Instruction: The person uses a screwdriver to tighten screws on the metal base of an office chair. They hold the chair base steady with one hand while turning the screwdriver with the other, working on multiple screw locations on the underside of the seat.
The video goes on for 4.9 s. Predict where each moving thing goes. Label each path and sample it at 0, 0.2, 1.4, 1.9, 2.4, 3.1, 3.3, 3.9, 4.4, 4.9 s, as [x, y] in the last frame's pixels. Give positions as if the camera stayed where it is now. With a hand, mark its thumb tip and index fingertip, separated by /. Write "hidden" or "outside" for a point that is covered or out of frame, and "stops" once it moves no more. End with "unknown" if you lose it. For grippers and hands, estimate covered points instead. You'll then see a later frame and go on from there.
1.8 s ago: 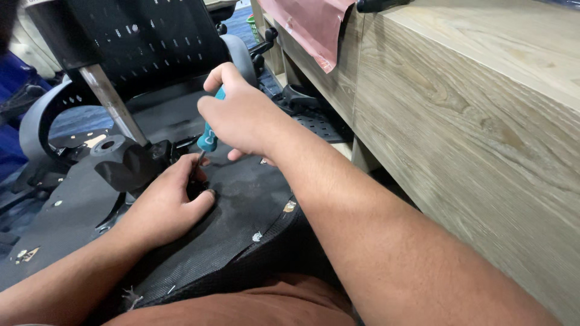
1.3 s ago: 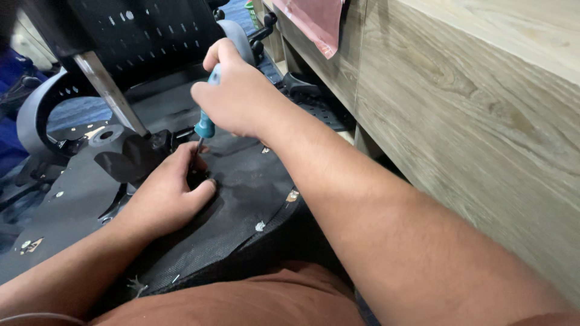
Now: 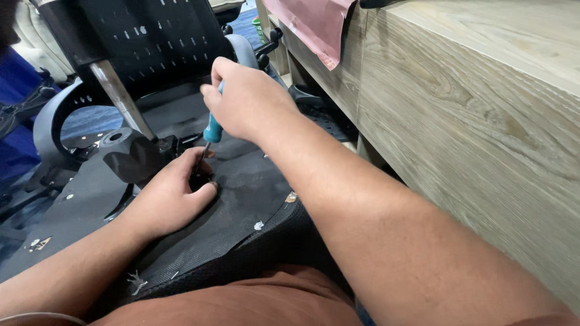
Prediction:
right hand: [197, 84]/[213, 80] [209, 89]/[225, 85] [203, 95]/[213, 82] [198, 82]/[223, 83] [203, 90]/[218, 88] [205, 92]/[226, 89] [205, 99]/[216, 75] [205, 88]/[225, 78] [206, 85]/[228, 92] [216, 115]/[226, 86]

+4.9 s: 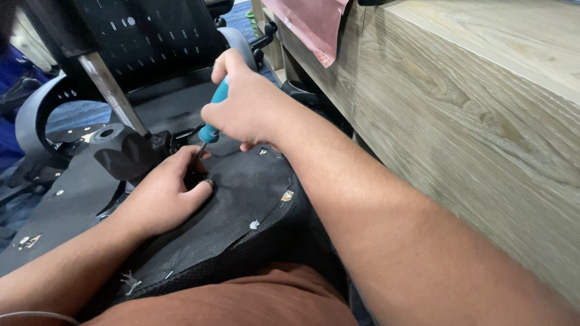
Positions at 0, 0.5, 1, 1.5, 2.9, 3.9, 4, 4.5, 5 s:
right hand: [213, 113]/[223, 83] [209, 103]/[221, 87] [200, 91]/[223, 79] [212, 87]/[234, 95] [202, 96]/[223, 59] [203, 86]/[227, 94] [204, 100]/[216, 92] [203, 102]/[206, 77] [203, 92]/[216, 85]

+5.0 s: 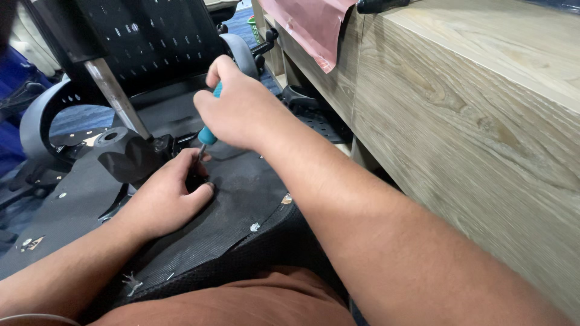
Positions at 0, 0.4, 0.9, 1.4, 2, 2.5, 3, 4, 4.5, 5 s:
right hand: [205, 97]/[217, 90] [207, 104]/[219, 94] [205, 86]/[225, 104] [215, 100]/[226, 95] [197, 107]/[209, 71] [204, 100]/[223, 80] [213, 100]/[233, 100] [190, 114]/[199, 60] [204, 104]/[213, 72] [204, 99]/[224, 80]

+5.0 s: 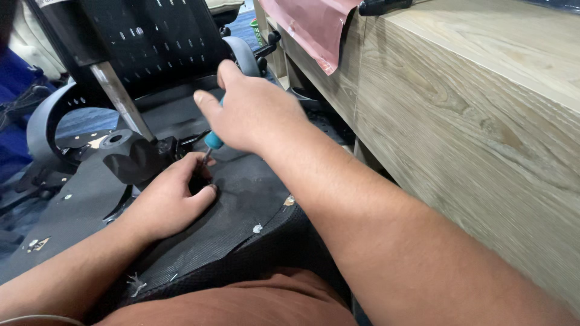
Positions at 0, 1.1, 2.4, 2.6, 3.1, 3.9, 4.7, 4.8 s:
teal-handled screwdriver: [214, 139] [209, 141] [171, 104] [122, 98] [74, 116] [49, 149] [64, 147] [56, 147]
left hand: [211, 191]/[209, 166] [211, 189]/[206, 160] [193, 163]/[198, 157] [173, 157]/[166, 143] [82, 128]/[79, 116] [61, 146]/[48, 149] [77, 155]/[35, 150] [76, 151]/[19, 145]
right hand: [206, 99]/[225, 81] [208, 111]/[204, 86] [160, 108]/[140, 82] [122, 110]/[93, 80] [127, 132]/[141, 85] [166, 190]/[172, 177] [167, 190]/[173, 184] [167, 190]/[173, 184]

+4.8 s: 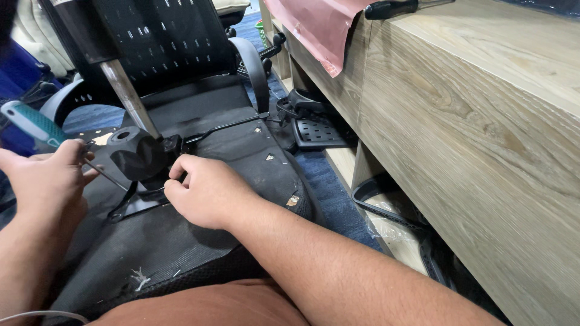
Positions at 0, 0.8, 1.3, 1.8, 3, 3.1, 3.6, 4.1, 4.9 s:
teal-handled screwdriver: [58, 140] [56, 179] [52, 187] [54, 189] [59, 180] [55, 184] [53, 188] [55, 189] [58, 181]
left hand: [78, 145]/[20, 137] [25, 168]/[39, 184] [49, 209]/[42, 204] [45, 212]/[38, 193] [6, 187]/[24, 176] [0, 190]/[22, 178] [17, 195]/[26, 181] outside/[12, 180] [6, 176]/[31, 170]

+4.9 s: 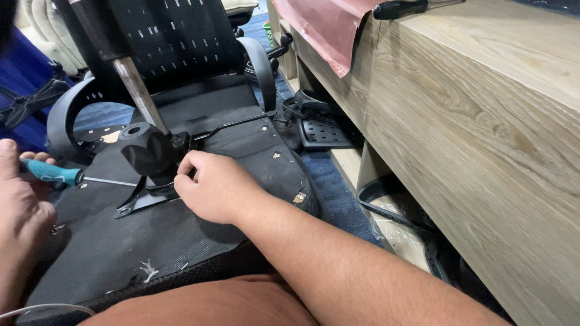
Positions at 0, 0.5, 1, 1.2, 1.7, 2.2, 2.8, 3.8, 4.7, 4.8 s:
teal-handled screwdriver: [69, 177] [67, 176] [63, 179] [63, 182] [66, 184] [65, 189] [64, 182] [71, 176] stops
left hand: [20, 171]/[44, 166] [28, 192]/[38, 188] outside/[8, 165] [16, 176]/[24, 178] [4, 164]/[15, 160] [48, 214]/[43, 199] [30, 193]/[32, 181] [7, 178]/[25, 164] [1, 158]/[19, 155] outside/[19, 151]

